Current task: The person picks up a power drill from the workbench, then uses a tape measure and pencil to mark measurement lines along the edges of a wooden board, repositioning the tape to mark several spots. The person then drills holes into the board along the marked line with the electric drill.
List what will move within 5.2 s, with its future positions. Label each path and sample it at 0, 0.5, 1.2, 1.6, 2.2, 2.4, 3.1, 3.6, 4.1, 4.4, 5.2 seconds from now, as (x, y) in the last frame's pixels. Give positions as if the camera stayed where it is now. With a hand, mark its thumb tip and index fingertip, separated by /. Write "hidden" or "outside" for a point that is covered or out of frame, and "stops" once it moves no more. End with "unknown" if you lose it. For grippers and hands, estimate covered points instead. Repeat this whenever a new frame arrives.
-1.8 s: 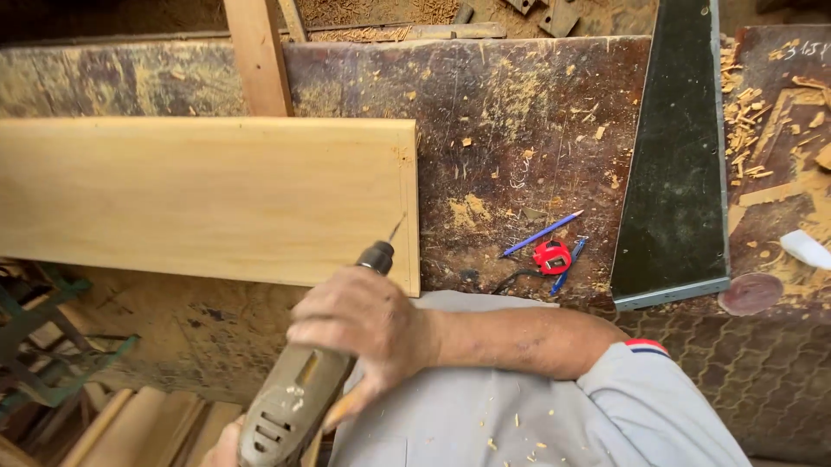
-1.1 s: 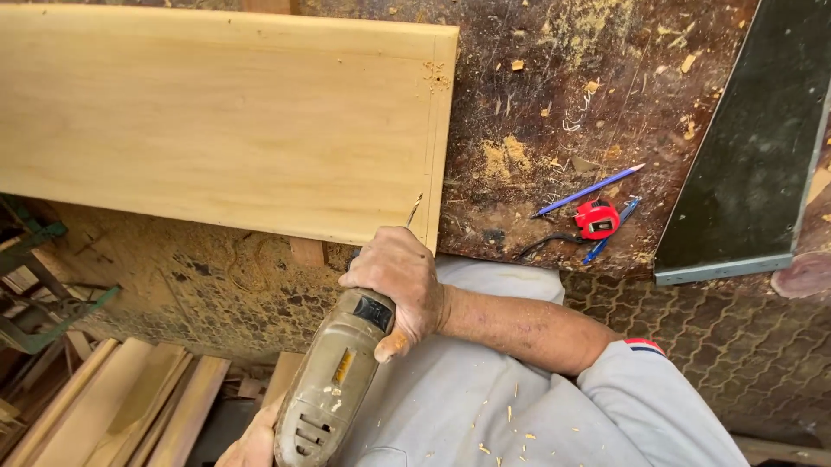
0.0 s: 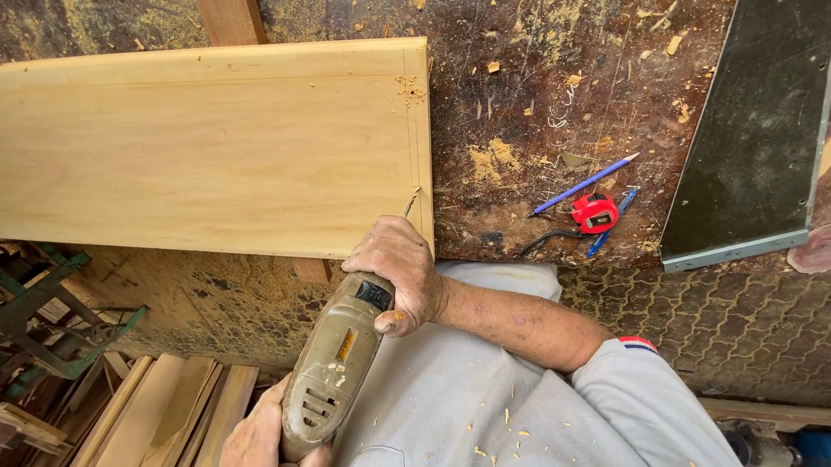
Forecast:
grey-green corded electric drill: (345, 345) (373, 339) (376, 334) (381, 317) (376, 303) (381, 299) (378, 313) (353, 408) (378, 410) (378, 405) (382, 393)
left hand: (320, 435)/(297, 367) (342, 422)/(329, 392) (315, 415)/(312, 394) (330, 410)/(318, 385) (343, 420)/(323, 367) (356, 406)/(332, 356) (355, 405)/(326, 363) (332, 466)/(315, 425) outside/(343, 440) outside/(345, 434) outside/(343, 423)
right hand: (381, 326)/(353, 267) (365, 463)/(339, 355) (385, 432)/(350, 335) (379, 437)/(352, 318) (365, 428)/(352, 301) (368, 416)/(358, 295) (368, 432)/(364, 318) outside outside/(345, 444) outside/(348, 438) outside/(354, 423)

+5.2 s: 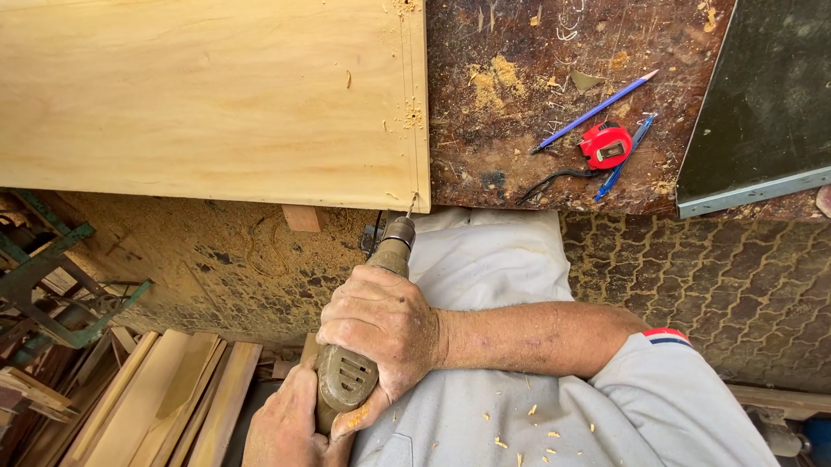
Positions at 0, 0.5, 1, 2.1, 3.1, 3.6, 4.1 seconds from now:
grey-green corded electric drill: (366, 322) (374, 316) (373, 308) (369, 337) (362, 396) (220, 391) (122, 388)
left hand: (359, 415)/(326, 358) (360, 413)/(331, 369) (368, 392)/(340, 355) (350, 425)/(322, 371) (378, 453)/(354, 423) unknown
right hand: (337, 434)/(328, 336) (358, 428)/(344, 321) (349, 402)/(340, 310) (358, 466)/(345, 371) (440, 321)/(445, 311) (296, 386)/(293, 380) (223, 304)/(222, 290)

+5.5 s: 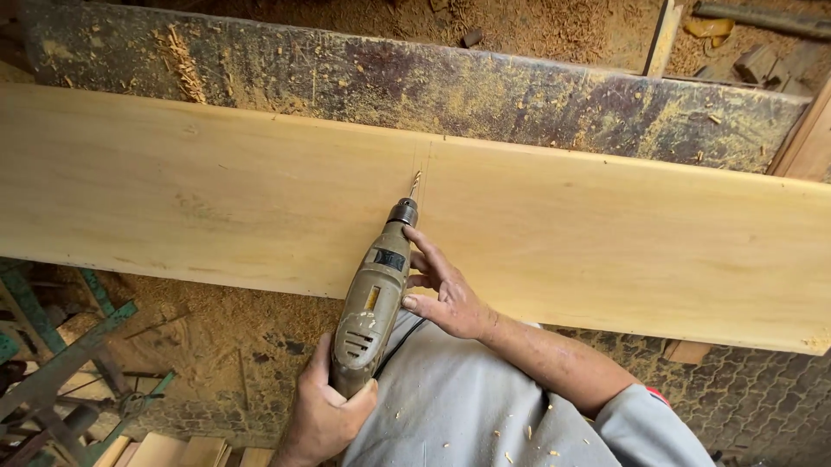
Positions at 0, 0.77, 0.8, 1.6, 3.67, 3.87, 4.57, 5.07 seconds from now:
grey-green corded electric drill: (371, 301) (386, 268) (388, 263) (387, 238) (381, 324) (388, 339) (383, 341) (383, 346)
left hand: (371, 381)/(359, 345) (365, 362)/(329, 306) (358, 362)/(324, 308) (312, 354)/(298, 301) unknown
right hand: (406, 300)/(409, 228) (378, 368)/(366, 259) (380, 360)/(372, 251) (394, 322)/(405, 207) (361, 440)/(346, 343) (368, 448)/(359, 348) (376, 432)/(368, 343) (383, 436)/(372, 344)

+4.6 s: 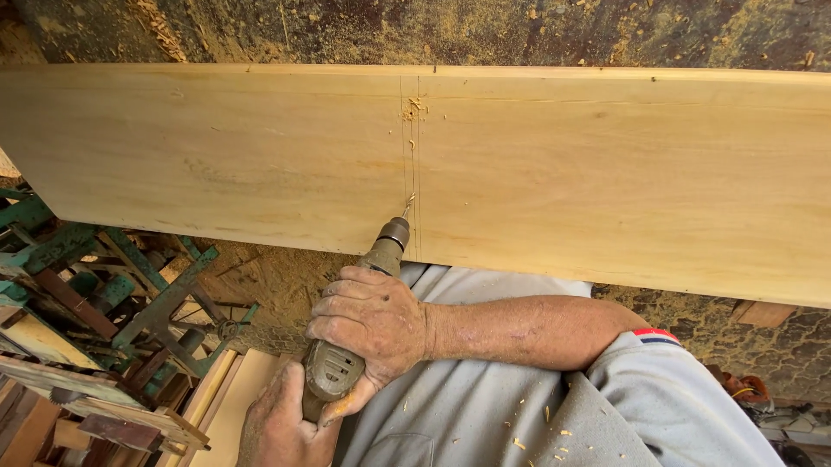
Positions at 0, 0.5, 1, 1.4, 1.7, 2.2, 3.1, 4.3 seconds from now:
grey-green corded electric drill: (355, 319) (357, 323) (359, 322) (372, 322) (374, 317) (375, 305) (374, 309) (374, 371)
left hand: (342, 392)/(316, 353) (350, 395)/(315, 353) (348, 395)/(316, 355) (336, 414)/(327, 363) (341, 410)/(329, 357) (353, 408)/(336, 340) (350, 393)/(333, 351) (379, 441)/(349, 411)
right hand: (330, 416)/(317, 331) (336, 421)/(321, 333) (337, 424)/(323, 333) (357, 422)/(340, 328) (357, 406)/(342, 319) (364, 401)/(344, 304) (357, 401)/(345, 319) (355, 462)/(338, 399)

